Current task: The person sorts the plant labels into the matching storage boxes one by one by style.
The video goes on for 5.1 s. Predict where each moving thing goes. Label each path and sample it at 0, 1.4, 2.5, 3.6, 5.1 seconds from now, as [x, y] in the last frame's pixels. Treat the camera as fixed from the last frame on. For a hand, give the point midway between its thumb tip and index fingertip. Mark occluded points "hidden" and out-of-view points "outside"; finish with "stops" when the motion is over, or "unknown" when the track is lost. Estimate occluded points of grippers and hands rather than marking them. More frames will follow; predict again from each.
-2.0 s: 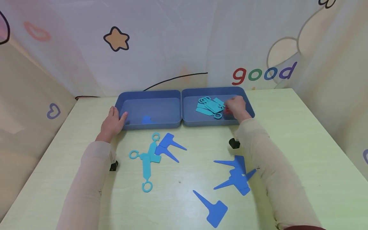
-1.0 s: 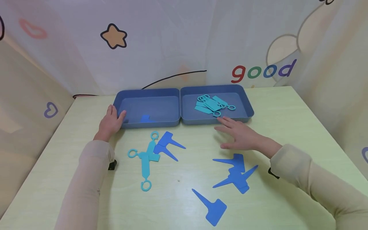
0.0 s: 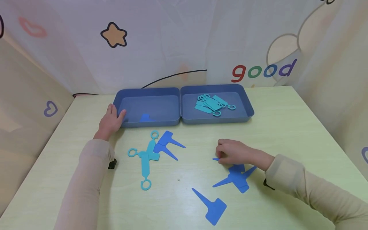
blue T-shaped plant label: [237, 167] [236, 158] [200, 128] [167, 105] [149, 116]
right hand: [219, 158] [218, 152] [206, 111] [184, 101] [165, 109]

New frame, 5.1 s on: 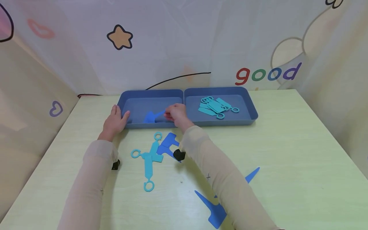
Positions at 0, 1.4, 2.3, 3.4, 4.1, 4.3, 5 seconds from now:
blue T-shaped plant label: [216, 213] [216, 213] [216, 213] [216, 213] [211, 204] stops
right hand: [169, 110] [168, 120] [184, 164] [205, 202] [200, 189] [201, 190] [202, 186]

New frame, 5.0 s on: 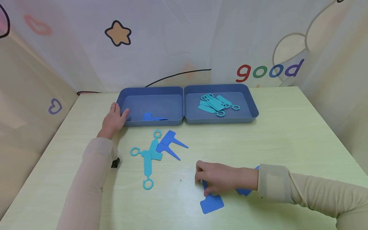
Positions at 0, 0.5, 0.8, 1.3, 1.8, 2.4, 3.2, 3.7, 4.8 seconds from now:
blue T-shaped plant label: [211, 202] [204, 200] [200, 190] [203, 190] [191, 162] [166, 117] [158, 99] [155, 101] [153, 109]
right hand: [202, 185] [205, 171] [209, 169] [218, 169] [209, 148] [187, 117] [174, 104] [170, 105] [170, 113]

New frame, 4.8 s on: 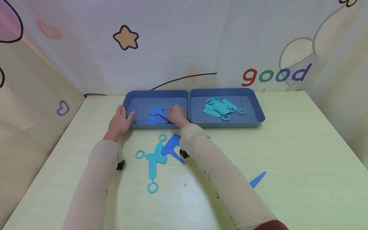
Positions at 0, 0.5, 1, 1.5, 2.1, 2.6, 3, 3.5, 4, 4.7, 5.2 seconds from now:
blue T-shaped plant label: [241, 188] [241, 188] [241, 188] [241, 188] [241, 188] [242, 190] [241, 188] [244, 190] [241, 187] [215, 179] [198, 152]
right hand: [175, 116] [175, 117] [187, 138] [205, 162] [219, 183] [224, 182] [224, 179] [225, 177] [219, 175] [213, 155] [202, 131]

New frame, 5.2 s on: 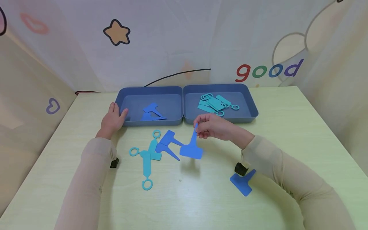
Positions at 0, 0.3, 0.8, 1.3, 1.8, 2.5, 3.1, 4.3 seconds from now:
blue T-shaped plant label: [192, 149] [174, 128] [161, 110] [158, 102] [151, 106] [149, 114] stops
right hand: [196, 128] [190, 115] [183, 102] [176, 100] [169, 103] [168, 110] [170, 114] [201, 149]

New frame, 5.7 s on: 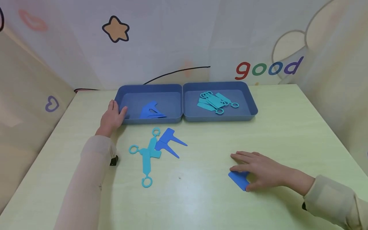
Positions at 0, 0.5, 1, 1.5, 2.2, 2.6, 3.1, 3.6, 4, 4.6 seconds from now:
blue T-shaped plant label: [240, 179] [240, 179] [240, 179] [241, 176] [239, 172] [225, 160] [208, 141] [193, 125] [180, 114] [169, 99]
right hand: [235, 176] [235, 176] [236, 174] [236, 169] [234, 161] [222, 148] [210, 131] [197, 117] [186, 109] [177, 97]

